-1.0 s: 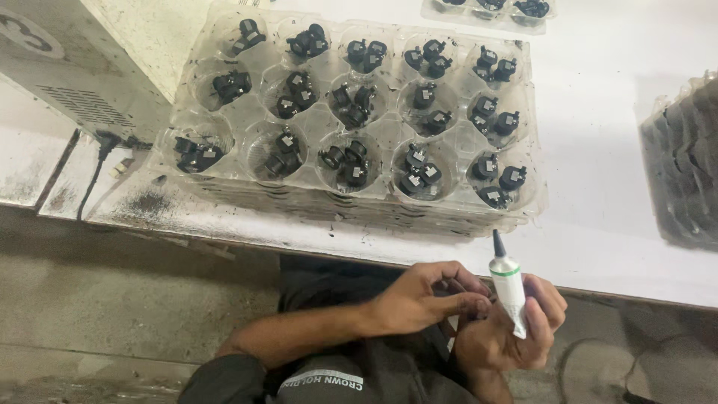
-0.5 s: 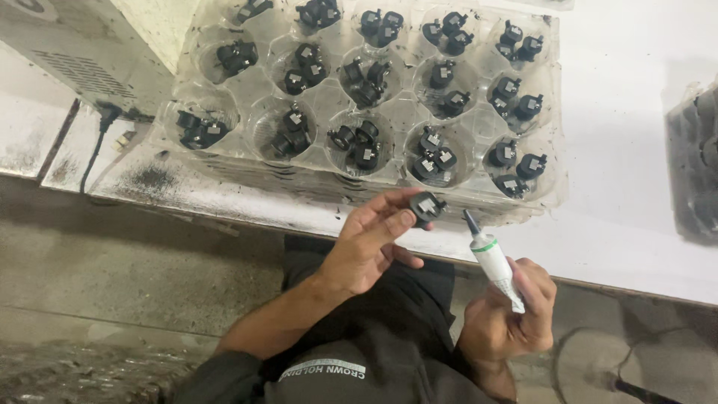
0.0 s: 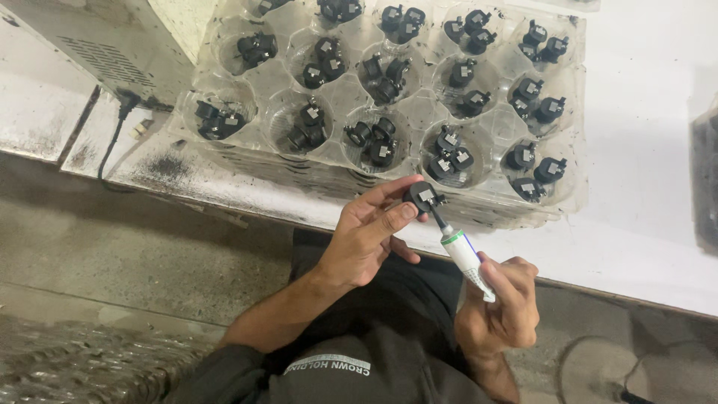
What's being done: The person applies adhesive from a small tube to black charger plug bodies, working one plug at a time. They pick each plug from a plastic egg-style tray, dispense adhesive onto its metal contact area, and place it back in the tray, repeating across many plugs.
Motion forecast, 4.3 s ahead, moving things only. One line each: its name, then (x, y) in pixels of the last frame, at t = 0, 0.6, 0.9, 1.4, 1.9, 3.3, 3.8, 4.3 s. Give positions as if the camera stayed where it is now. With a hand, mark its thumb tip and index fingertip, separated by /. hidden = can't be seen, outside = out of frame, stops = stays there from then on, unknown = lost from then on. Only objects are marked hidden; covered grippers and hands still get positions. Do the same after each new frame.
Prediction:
white adhesive tube: (462, 251) (462, 253) (461, 253) (471, 258) (466, 252) (652, 232) (557, 222) (557, 222)
black charger plug: (423, 196) (422, 199) (420, 198) (425, 212) (425, 214) (443, 98) stops
left hand: (407, 212)/(419, 180) (407, 212)/(418, 182) (405, 210)/(418, 180) (407, 215)/(412, 207) (408, 220)/(411, 211) (432, 90)/(445, 82) unknown
right hand: (472, 268)/(486, 262) (479, 274)/(488, 263) (476, 270)/(487, 265) (483, 279)/(495, 271) (474, 269)/(490, 263) (648, 258)/(666, 253) (581, 226)/(606, 222) (553, 238)/(576, 221)

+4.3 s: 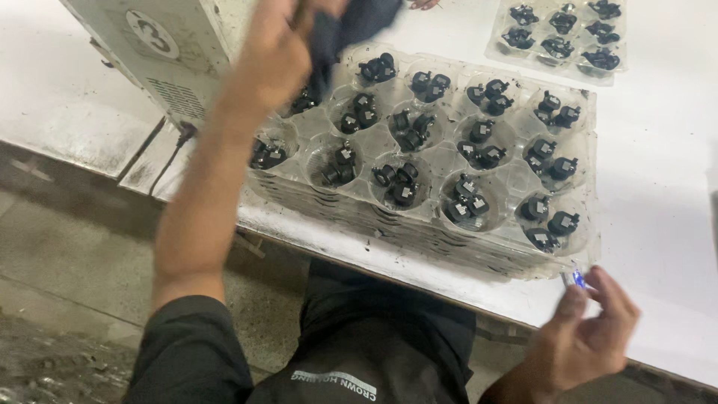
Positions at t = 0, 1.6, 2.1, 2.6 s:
white adhesive tube: (576, 279) (576, 279) (618, 275) outside
right hand: (568, 291)/(591, 277) (571, 288)/(599, 282) (618, 289)/(624, 288) outside

